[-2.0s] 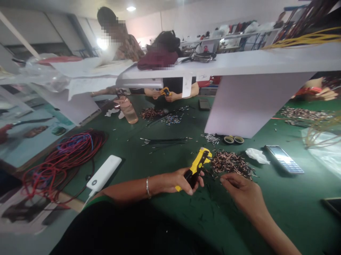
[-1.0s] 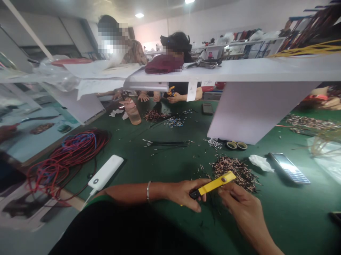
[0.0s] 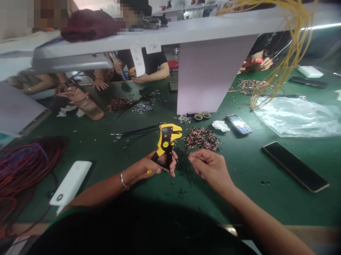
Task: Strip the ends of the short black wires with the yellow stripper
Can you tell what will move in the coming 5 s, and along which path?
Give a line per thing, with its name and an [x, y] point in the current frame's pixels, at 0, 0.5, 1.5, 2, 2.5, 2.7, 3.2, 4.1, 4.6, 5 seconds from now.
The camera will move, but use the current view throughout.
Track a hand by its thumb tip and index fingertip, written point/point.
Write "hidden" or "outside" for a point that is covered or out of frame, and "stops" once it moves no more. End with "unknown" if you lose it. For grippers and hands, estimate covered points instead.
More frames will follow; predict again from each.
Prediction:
yellow wire stripper: [166, 144] [168, 146] [172, 149] [172, 148] [170, 145] [170, 145] [170, 147] [169, 151] stops
short black wire: [186, 155] [187, 156] [186, 159] [187, 157] [189, 154] [190, 154] [196, 150] [194, 150] stops
left hand: [159, 174]/[176, 158] [161, 175]/[177, 161] [170, 173]/[172, 166] [171, 168]/[167, 164] [162, 170]/[174, 163] [161, 171]/[175, 163] [160, 173]/[176, 164] [155, 176]/[173, 174] [154, 175]/[171, 175] [155, 176]/[169, 174]
right hand: [189, 158]/[190, 162] [189, 158]/[191, 162] [188, 160]/[191, 164] [189, 158]/[191, 161] [191, 155]/[193, 159] [191, 155]/[193, 159] [199, 151]/[200, 155] [197, 154]/[196, 154] stops

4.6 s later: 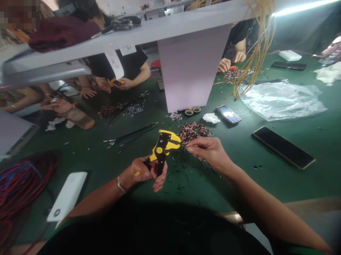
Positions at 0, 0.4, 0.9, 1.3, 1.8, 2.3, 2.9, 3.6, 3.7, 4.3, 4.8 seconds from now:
yellow wire stripper: [160, 150] [159, 150] [160, 149] [159, 151] [154, 142] [155, 143] [147, 137] [158, 144] [160, 146] [166, 152] [167, 152]
short black wire: [183, 146] [183, 146] [183, 144] [183, 143] [185, 145] [182, 148] [176, 158] [181, 150] [180, 150] [178, 154] [178, 155]
left hand: [147, 177]/[164, 174] [149, 177]/[163, 173] [153, 176]/[161, 172] [156, 179]/[161, 174] [150, 171]/[158, 163] [149, 171]/[162, 161] [147, 165]/[159, 151] [153, 174]/[168, 159] [155, 175]/[170, 160] [163, 179]/[172, 164] [167, 176]/[169, 167]
right hand: [187, 149]/[186, 150] [188, 149]/[186, 150] [188, 148]/[186, 147] [187, 147]/[185, 147] [188, 146]/[187, 147] [186, 149]/[185, 151] [179, 160]/[180, 163] [185, 150]/[189, 156] [184, 151]/[188, 157] [182, 154]/[187, 162] [181, 156]/[186, 162]

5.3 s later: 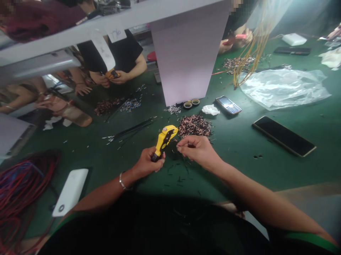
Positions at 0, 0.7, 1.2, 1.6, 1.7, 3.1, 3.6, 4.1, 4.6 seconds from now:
short black wire: [176, 145] [176, 146] [176, 145] [176, 145] [176, 145] [178, 141] [180, 138] stops
left hand: [165, 162]/[162, 158] [165, 162]/[169, 149] [164, 163]/[168, 151] [169, 163]/[166, 156] [170, 163]/[166, 156] [149, 152]/[168, 153] [149, 157]/[169, 162] [153, 164]/[164, 165] [154, 167]/[165, 166]
right hand: [178, 148]/[179, 149] [178, 148]/[177, 150] [181, 146]/[182, 153] [180, 147]/[181, 154] [180, 147]/[181, 154] [184, 139]/[181, 143] stops

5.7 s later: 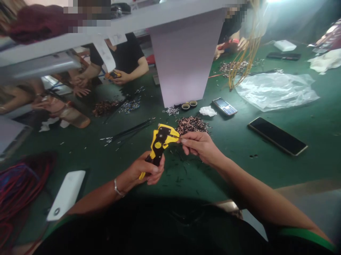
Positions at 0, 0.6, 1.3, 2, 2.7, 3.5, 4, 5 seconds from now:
yellow wire stripper: [158, 145] [145, 131] [143, 134] [154, 139] [161, 145] [160, 144] [165, 148] [169, 150]
short black wire: [179, 139] [172, 145] [171, 147] [175, 141] [171, 148] [167, 151] hidden hidden
left hand: [156, 171]/[160, 166] [144, 157]/[158, 142] [143, 161]/[157, 147] [148, 165]/[166, 150] [159, 172]/[170, 156] [165, 162]/[161, 157] [172, 174]/[171, 157] [175, 183]/[179, 155]
right hand: [179, 139]/[177, 143] [176, 146]/[174, 151] [174, 147]/[175, 151] [180, 141]/[176, 145] [175, 150]/[171, 156] [167, 154]/[168, 151] [157, 162]/[164, 159] unknown

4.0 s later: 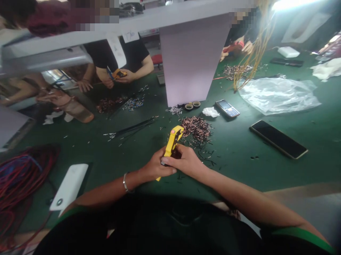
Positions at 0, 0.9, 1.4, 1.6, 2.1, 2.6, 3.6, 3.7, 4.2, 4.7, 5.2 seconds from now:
yellow wire stripper: [171, 145] [175, 147] [173, 147] [174, 146] [168, 142] [160, 135] [158, 135] [157, 135] [158, 138] [161, 142] [162, 143]
short black wire: hidden hidden hidden hidden hidden hidden [174, 153] [176, 151] [188, 136] [184, 135] [184, 136]
left hand: [176, 170]/[176, 155] [180, 179]/[184, 153] [180, 177]/[183, 156] [181, 174]/[184, 155] [167, 169]/[173, 157] [156, 162]/[169, 146] [149, 161]/[167, 149] [149, 162]/[166, 149] [149, 166]/[170, 150] [152, 170]/[173, 154] [155, 170]/[171, 157]

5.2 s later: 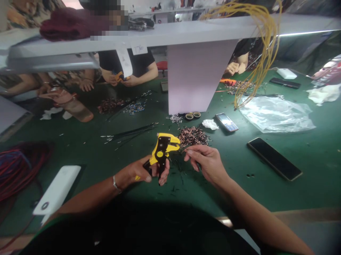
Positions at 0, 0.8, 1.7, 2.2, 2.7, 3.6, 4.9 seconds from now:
yellow wire stripper: [160, 154] [160, 154] [162, 158] [161, 152] [160, 151] [159, 148] [161, 144]
left hand: [150, 183]/[167, 170] [153, 181]/[166, 170] [164, 183]/[164, 177] [164, 178]/[163, 171] [169, 172]/[165, 166] [170, 169]/[166, 162] [172, 155]/[170, 152]
right hand: [188, 151]/[186, 152] [188, 152]/[186, 153] [187, 152]/[186, 153] [190, 157]/[190, 150] [151, 191]/[162, 156] [154, 182]/[166, 151] [162, 176]/[165, 152]

